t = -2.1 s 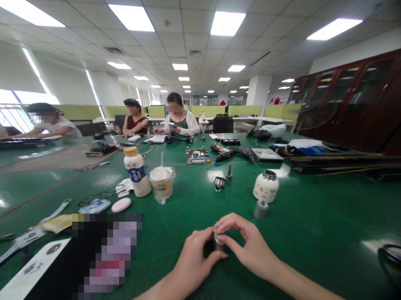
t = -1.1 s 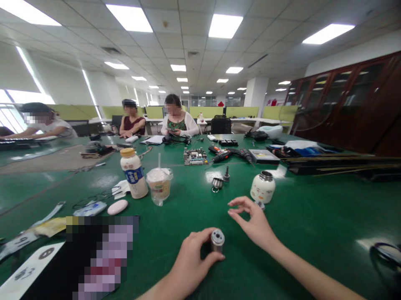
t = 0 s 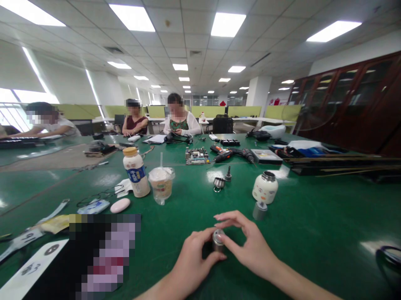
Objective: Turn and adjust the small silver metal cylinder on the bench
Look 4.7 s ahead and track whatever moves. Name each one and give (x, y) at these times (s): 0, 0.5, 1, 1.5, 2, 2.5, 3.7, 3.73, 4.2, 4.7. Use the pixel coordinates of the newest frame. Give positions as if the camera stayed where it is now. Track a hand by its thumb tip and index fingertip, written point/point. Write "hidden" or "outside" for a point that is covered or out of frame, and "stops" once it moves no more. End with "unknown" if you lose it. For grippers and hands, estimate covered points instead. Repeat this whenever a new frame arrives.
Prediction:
right hand: (220, 233)/(218, 223) (230, 219)/(229, 213) (219, 234)/(217, 229) (220, 236)/(218, 222) (230, 217)/(230, 212) (220, 232)/(218, 228) (223, 226)/(224, 220) (221, 229)/(222, 224) (222, 229)/(223, 220) (230, 218)/(230, 213)

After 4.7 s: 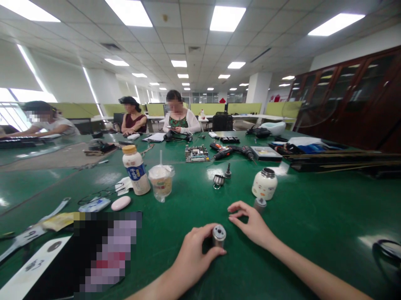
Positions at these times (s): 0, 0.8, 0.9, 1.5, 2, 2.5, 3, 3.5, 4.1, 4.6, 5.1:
right hand: (230, 213)/(230, 209) (220, 225)/(221, 220) (223, 221)/(223, 215) (230, 215)/(229, 212) (219, 229)/(219, 229) (222, 223)/(223, 219) (228, 216)/(228, 211) (222, 228)/(222, 223) (230, 218)/(228, 217) (222, 230)/(220, 232) (224, 223)/(224, 214)

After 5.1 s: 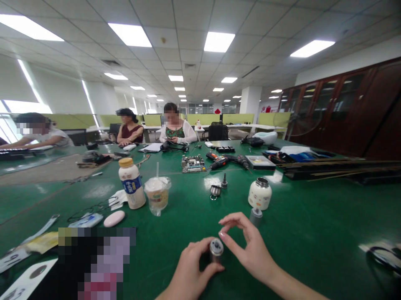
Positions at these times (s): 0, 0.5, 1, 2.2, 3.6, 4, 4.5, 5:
left hand: (221, 269)/(220, 243) (220, 268)/(219, 243) (220, 269)/(220, 245) (220, 268)/(220, 244) (221, 269)/(220, 244) (221, 268)/(221, 244) (220, 247)/(223, 244) (204, 243)/(204, 234)
right hand: (221, 237)/(221, 228) (227, 230)/(225, 227) (216, 244)/(216, 245) (216, 243)/(217, 243) (218, 243)/(214, 239) (220, 241)/(217, 235) (214, 261)/(211, 247) (213, 264)/(211, 247)

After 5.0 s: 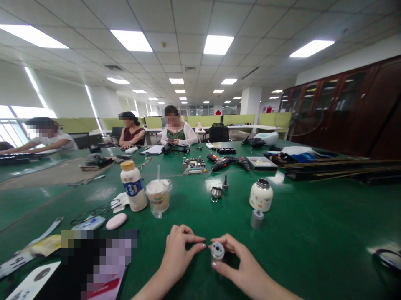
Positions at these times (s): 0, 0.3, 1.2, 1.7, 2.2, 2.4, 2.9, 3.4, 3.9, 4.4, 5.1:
left hand: (205, 243)/(205, 235) (209, 237)/(209, 236) (219, 247)/(218, 222) (203, 244)/(203, 225) (217, 248)/(218, 226) (216, 249)/(217, 221) (203, 238)/(202, 221) (219, 245)/(215, 223) (216, 249)/(218, 222) (217, 250)/(219, 222) (218, 246)/(218, 224)

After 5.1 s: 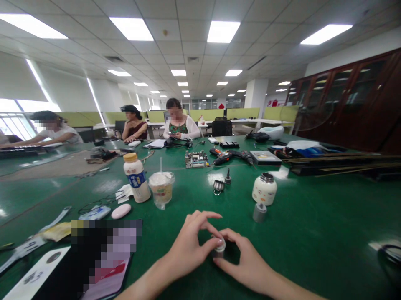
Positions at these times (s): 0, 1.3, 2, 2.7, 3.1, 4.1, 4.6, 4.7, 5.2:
left hand: (220, 237)/(221, 216) (222, 241)/(219, 224) (214, 221)/(212, 208) (207, 233)/(206, 217) (209, 232)/(208, 213) (217, 240)/(223, 222) (212, 230)/(209, 212) (207, 234)/(206, 217) (215, 230)/(210, 214)

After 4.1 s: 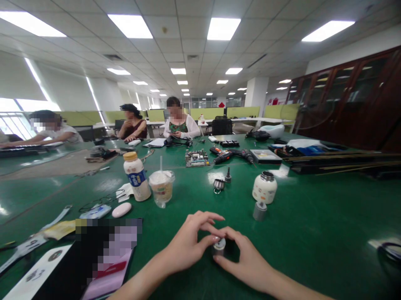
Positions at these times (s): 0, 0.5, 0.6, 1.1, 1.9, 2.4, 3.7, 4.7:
left hand: (217, 238)/(223, 220) (213, 228)/(209, 211) (208, 232)/(206, 215) (215, 229)/(210, 212) (217, 231)/(216, 210) (209, 226)/(205, 212) (209, 223)/(208, 210) (213, 237)/(219, 213)

